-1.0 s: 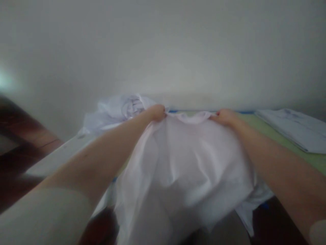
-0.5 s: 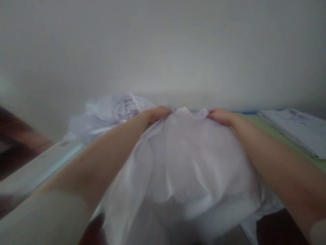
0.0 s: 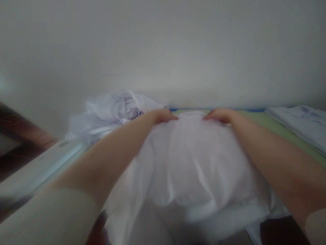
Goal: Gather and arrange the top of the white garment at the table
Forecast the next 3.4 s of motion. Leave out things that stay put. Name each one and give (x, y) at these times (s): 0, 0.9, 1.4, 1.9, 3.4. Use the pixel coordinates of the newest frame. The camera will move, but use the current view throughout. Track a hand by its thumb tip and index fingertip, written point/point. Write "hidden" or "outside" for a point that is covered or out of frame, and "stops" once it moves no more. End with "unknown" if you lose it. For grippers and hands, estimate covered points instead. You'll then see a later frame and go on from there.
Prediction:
white collared shirt: (190, 177) (190, 173) (190, 174) (191, 173) (190, 168)
left hand: (177, 120)/(174, 120) (181, 118)/(185, 114) (176, 120)/(179, 121) (182, 120)/(180, 120) (178, 116)/(183, 106)
right hand: (203, 120)/(206, 121) (199, 120)/(196, 117) (199, 121)/(198, 119) (199, 116)/(202, 119) (210, 114)/(211, 115)

